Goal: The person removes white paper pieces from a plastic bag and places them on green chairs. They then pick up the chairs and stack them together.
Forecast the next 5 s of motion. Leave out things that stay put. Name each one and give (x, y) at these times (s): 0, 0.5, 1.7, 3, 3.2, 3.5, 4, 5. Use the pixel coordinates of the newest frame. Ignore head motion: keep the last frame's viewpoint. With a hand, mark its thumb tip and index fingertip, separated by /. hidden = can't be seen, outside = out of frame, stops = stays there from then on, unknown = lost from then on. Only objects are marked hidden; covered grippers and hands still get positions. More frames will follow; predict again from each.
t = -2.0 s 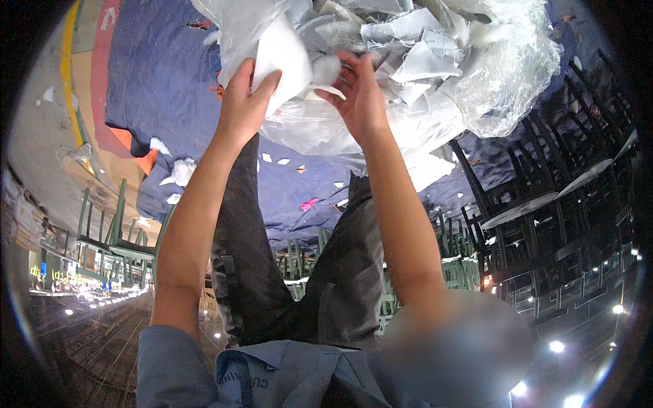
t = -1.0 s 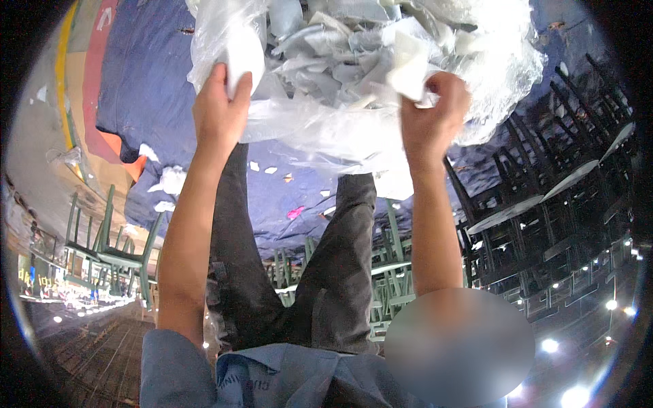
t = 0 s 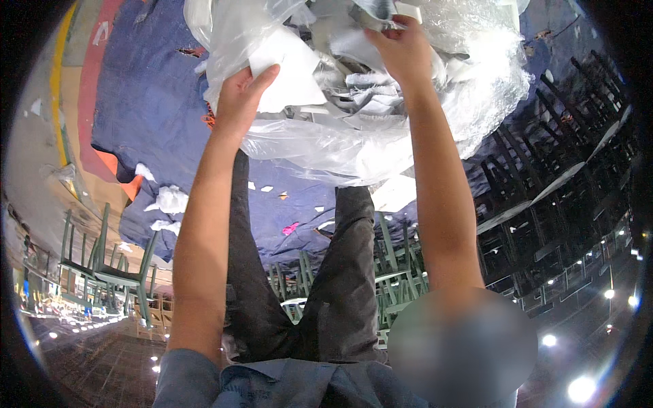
bunch of white foam pieces: (286, 71) (290, 86) (293, 103) (349, 225) (364, 257) (353, 259) (354, 276) (332, 307)
square white foam sheet: hidden hidden (302, 114) (333, 210) (351, 239) (340, 247) (338, 279) (319, 302)
grey foam scrap: (375, 14) (494, 72) hidden hidden hidden hidden hidden hidden
left hand: (276, 66)/(277, 63) (284, 98)/(269, 74) (294, 113)/(295, 113) (300, 241)/(289, 211) (323, 266)/(300, 233) (332, 260)/(323, 243) (334, 276)/(329, 272) (331, 304)/(340, 296)
right hand: (371, 35)/(397, 23) (472, 107)/(523, 94) (493, 89)/(512, 86) (382, 117)/(380, 112) (414, 120)/(435, 103) (391, 242)/(383, 222) (342, 279)/(343, 271) (315, 305)/(313, 303)

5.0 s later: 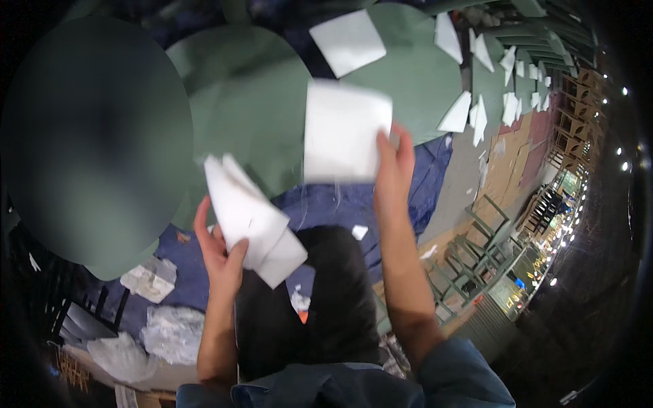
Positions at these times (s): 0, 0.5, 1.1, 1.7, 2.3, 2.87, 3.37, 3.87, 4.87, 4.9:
bunch of white foam pieces: (253, 222) (350, 168) (427, 145) (445, 187) (371, 132) (372, 140) stops
square white foam sheet: (345, 133) (343, 35) stops
triangular white foam piece: (243, 209) (312, 123) (470, 53) (437, 38) (437, 38) (437, 38) (437, 38) (437, 38) (439, 36) (437, 32)
triangular white foam piece: hidden hidden (445, 118) (431, 139) (452, 103) (452, 103) (452, 103) (447, 97) (446, 116) (446, 116)
left hand: (244, 243)/(205, 200) (318, 164)/(279, 128) (422, 124)/(414, 111) (424, 163)/(418, 148) (376, 150)/(376, 143) (394, 232)/(392, 225) (325, 272)/(311, 265) (322, 344)/(313, 338) (340, 353)/(335, 347) (341, 352)/(335, 346)
right hand: (380, 131)/(384, 122) (357, 129)/(354, 110) (485, 67)/(486, 69) (449, 149)/(438, 144) (459, 136)/(468, 128) (467, 193)/(465, 182) (449, 144)/(446, 140) (435, 114)/(449, 108) (432, 63)/(453, 55) (429, 52)/(451, 46)

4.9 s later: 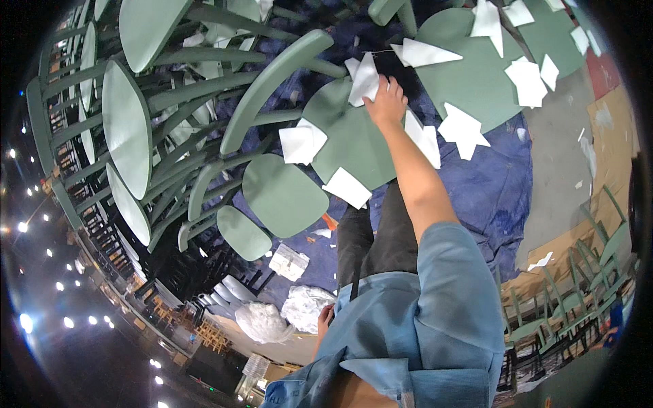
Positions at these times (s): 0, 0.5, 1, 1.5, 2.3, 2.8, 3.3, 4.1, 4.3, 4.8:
bunch of white foam pieces: (347, 188) (347, 188) (347, 188) (347, 188) (357, 190) (359, 190) (359, 190) (359, 190) (359, 190) (364, 207)
left hand: (333, 310)/(336, 308) (345, 315)/(349, 313) (352, 308)/(356, 307) (353, 306)/(357, 304) (330, 306)/(333, 305) (304, 163)/(287, 156) (322, 149)/(312, 137) (380, 235)/(370, 224) (401, 279)/(394, 271) (409, 285)/(402, 280)
right hand: (369, 102)/(385, 79) (371, 89)/(385, 67) (316, 144)/(336, 119) (316, 139)/(334, 119) (357, 198)/(368, 178) (405, 219)/(420, 205) (403, 236)/(413, 225) (395, 206)/(396, 196) (391, 179)/(395, 165) (394, 153)/(400, 141)

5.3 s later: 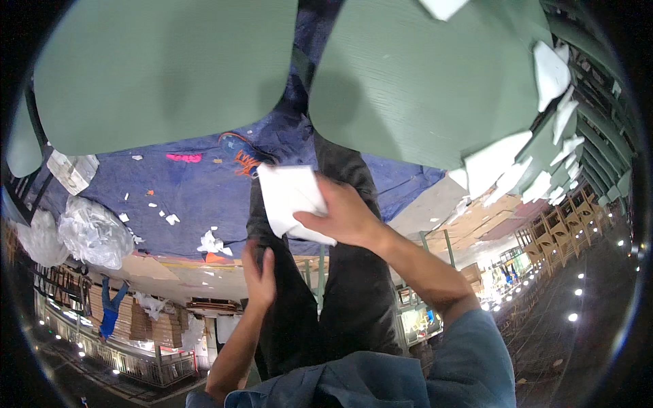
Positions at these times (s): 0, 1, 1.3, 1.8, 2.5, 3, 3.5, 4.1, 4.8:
bunch of white foam pieces: (294, 202) (384, 134) (339, 96) (385, 110) (385, 110) (385, 110) hidden hidden hidden
left hand: (269, 253)/(257, 239) (328, 142)/(327, 141) (306, 131)/(297, 127) (211, 287)/(204, 275) unknown
right hand: (300, 212)/(305, 180) (381, 172)/(390, 150) (426, 182)/(430, 161) (367, 182)/(391, 164) (228, 305)/(224, 302) (207, 273)/(199, 263) (294, 293)/(290, 286) (280, 284)/(274, 278) (382, 288)/(379, 284)

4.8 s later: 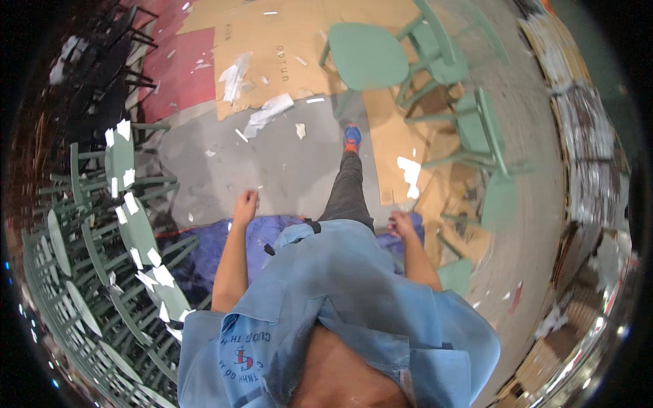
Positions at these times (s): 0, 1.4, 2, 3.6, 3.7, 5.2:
green chair: (369, 56) (322, 63) (289, 84) (196, 89) (202, 88) (111, 129)
left hand: (257, 194)/(257, 196) (298, 40)/(311, 53) (283, 34)/(316, 37) (233, 40)/(234, 43) (238, 43)/(239, 46) (115, 145)/(114, 155)
right hand: (392, 211)/(391, 212) (353, 53)/(345, 61) (356, 59)/(342, 76) (273, 81)/(269, 78) (290, 81)/(288, 77) (160, 56)/(170, 50)

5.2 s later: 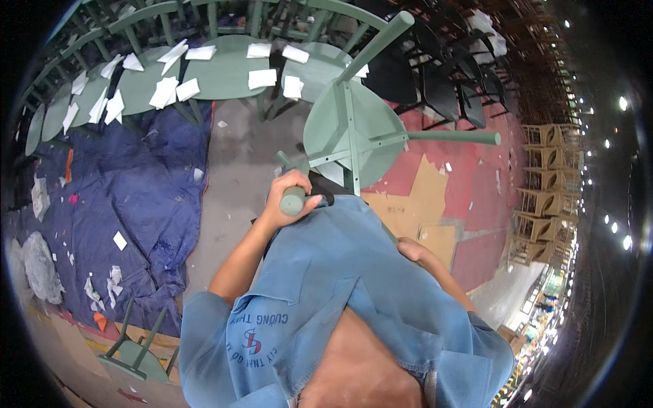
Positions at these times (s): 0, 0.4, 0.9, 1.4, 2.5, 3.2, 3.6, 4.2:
green chair: (353, 133) (340, 84) (336, 58) (340, 57) (333, 67) (325, 71) hidden hidden
left hand: (318, 197)/(306, 191) (311, 155)/(299, 146) (316, 109)/(306, 102) (318, 97)/(310, 89) (285, 133)/(271, 130) (287, 206)/(284, 208) (308, 269)/(310, 269) (317, 291)/(315, 285)
right hand: (388, 246)/(387, 250) (390, 180)/(391, 183) (387, 135)/(388, 141) (386, 127)/(388, 134) (382, 129)/(373, 137) (335, 126)/(333, 127) (280, 147)/(279, 145) (241, 216)/(240, 207)

